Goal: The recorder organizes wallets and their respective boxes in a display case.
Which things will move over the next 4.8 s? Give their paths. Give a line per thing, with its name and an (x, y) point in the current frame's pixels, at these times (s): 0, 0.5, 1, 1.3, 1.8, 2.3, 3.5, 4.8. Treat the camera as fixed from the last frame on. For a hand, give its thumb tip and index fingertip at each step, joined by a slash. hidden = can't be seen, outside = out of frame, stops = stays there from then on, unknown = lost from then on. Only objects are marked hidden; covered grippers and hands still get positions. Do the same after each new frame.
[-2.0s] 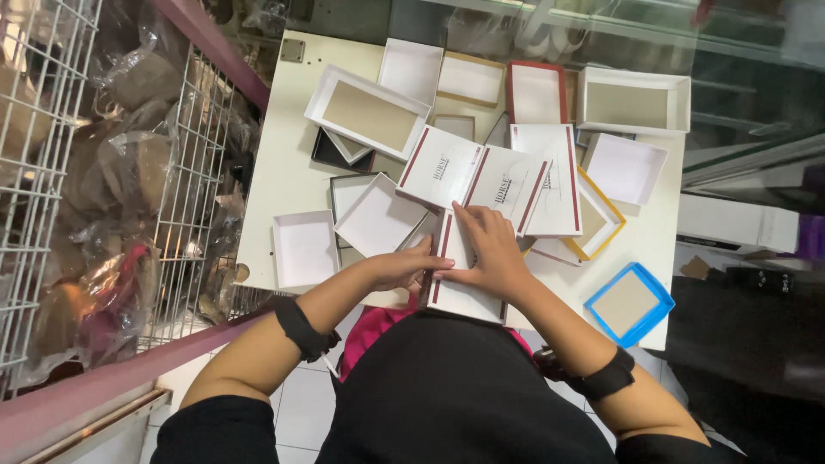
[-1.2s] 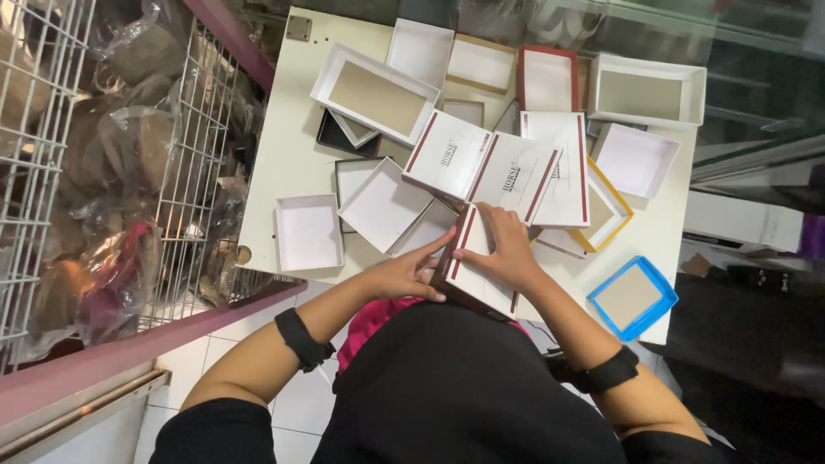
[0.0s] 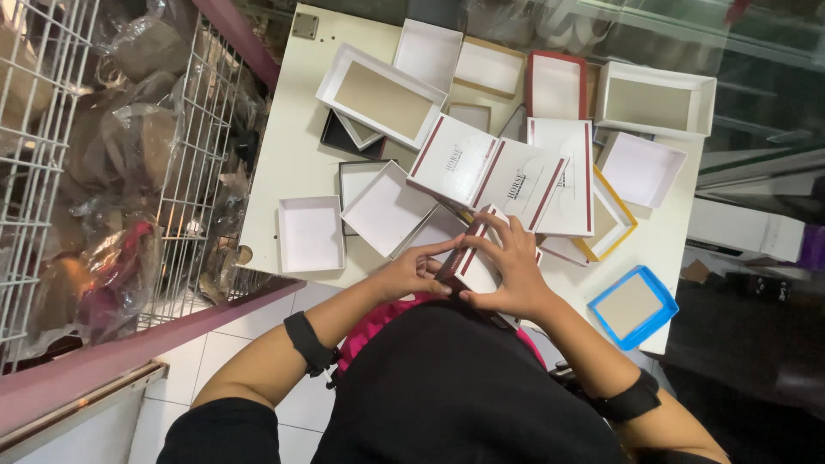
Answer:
white HORSE box lid with maroon stripes: (494, 258) (496, 254) (474, 263) (498, 257) (530, 317) (539, 336) (517, 312) (517, 312)
dark maroon wallet box base: (478, 266) (479, 264) (459, 261) (445, 248) (332, 191) (301, 199) (286, 236) (332, 238)
wallet wrapped in patterned tissue: hidden hidden hidden (448, 245) (333, 189) (302, 197) (286, 236) (332, 237)
white square box tray: (388, 209) (388, 209) (388, 209) (388, 209) (388, 209) (388, 209) (376, 227) (458, 221)
left hand: (446, 292)/(461, 238) (447, 290)/(461, 236) (440, 236)/(469, 246) (428, 240)/(438, 224) (319, 198)/(320, 183) (279, 198)/(295, 195) (262, 225)/(281, 225) (312, 230)/(319, 220)
right hand: (467, 301)/(463, 247) (464, 298)/(466, 241) (450, 318)/(443, 253) (480, 317)/(482, 248) (490, 342)/(508, 293) (495, 325)/(549, 302) (391, 283)/(389, 270) (462, 278)/(446, 269)

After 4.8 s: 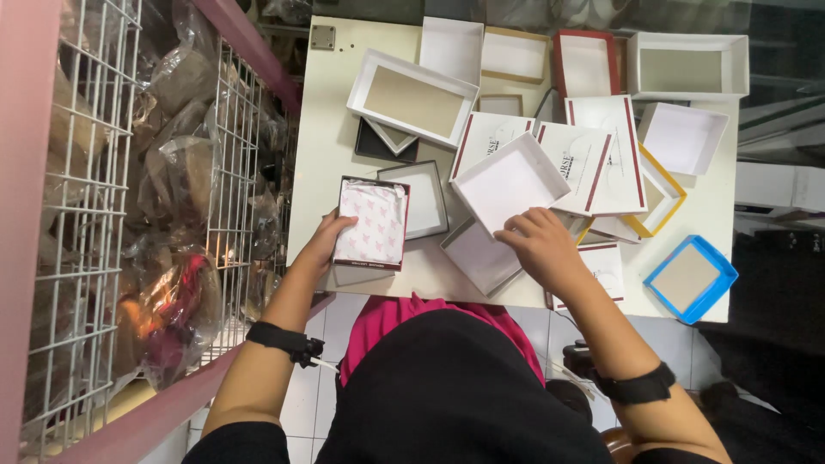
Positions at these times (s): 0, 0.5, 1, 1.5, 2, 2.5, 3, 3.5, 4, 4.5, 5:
dark maroon wallet box base: (371, 223) (360, 216) (355, 215) (350, 218) (415, 212) (430, 236) (428, 245) (421, 241) (339, 222) (356, 224) (345, 222)
wallet wrapped in patterned tissue: (371, 222) (360, 215) (355, 213) (350, 216) (418, 212) (433, 236) (430, 245) (428, 243) (452, 186) (449, 221) (477, 209)
white square box tray: (511, 184) (457, 216) (431, 216) (431, 216) (431, 216) (431, 216) (431, 216) (431, 216) (431, 216) (431, 216) (429, 255)
white square box tray: (486, 253) (486, 253) (502, 242) stops
left hand: (351, 218)/(356, 207) (343, 215)/(347, 203) (338, 214)/(340, 202) (327, 208)/(335, 202) (396, 217)/(387, 195) (413, 229)/(393, 206) (410, 236)/(398, 210) (389, 221)/(393, 208) (297, 202)/(305, 199) (340, 202)/(315, 183) (412, 230)/(400, 221)
right hand: (517, 244)/(500, 236) (480, 275)/(465, 266) (478, 256)/(457, 240) (512, 239)/(515, 222) (444, 220)/(444, 195) (434, 228)/(424, 197) (433, 241)/(425, 207) (439, 249)/(434, 221) (469, 194)/(476, 166) (458, 227)/(469, 201) (493, 213)/(499, 187)

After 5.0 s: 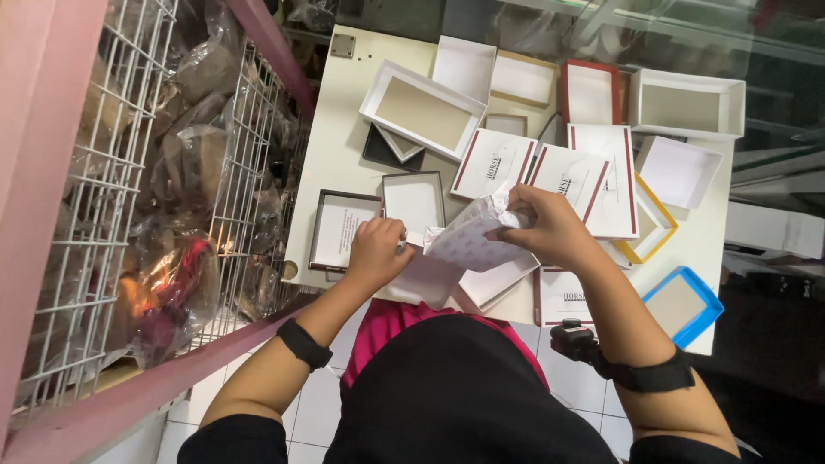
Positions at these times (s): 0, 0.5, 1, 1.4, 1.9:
wallet wrapped in patterned tissue: (477, 233) (483, 241) (484, 259) stops
white square box tray: (424, 272) (474, 264) (480, 269) stops
left hand: (409, 247)/(399, 236) (448, 212)/(452, 209) (452, 214)/(466, 218) (448, 221)/(458, 207) (460, 238)/(455, 229)
right hand: (492, 239)/(500, 214) (497, 243)/(501, 214) (481, 263)/(484, 232) (476, 264)/(475, 234) (513, 238)/(509, 219)

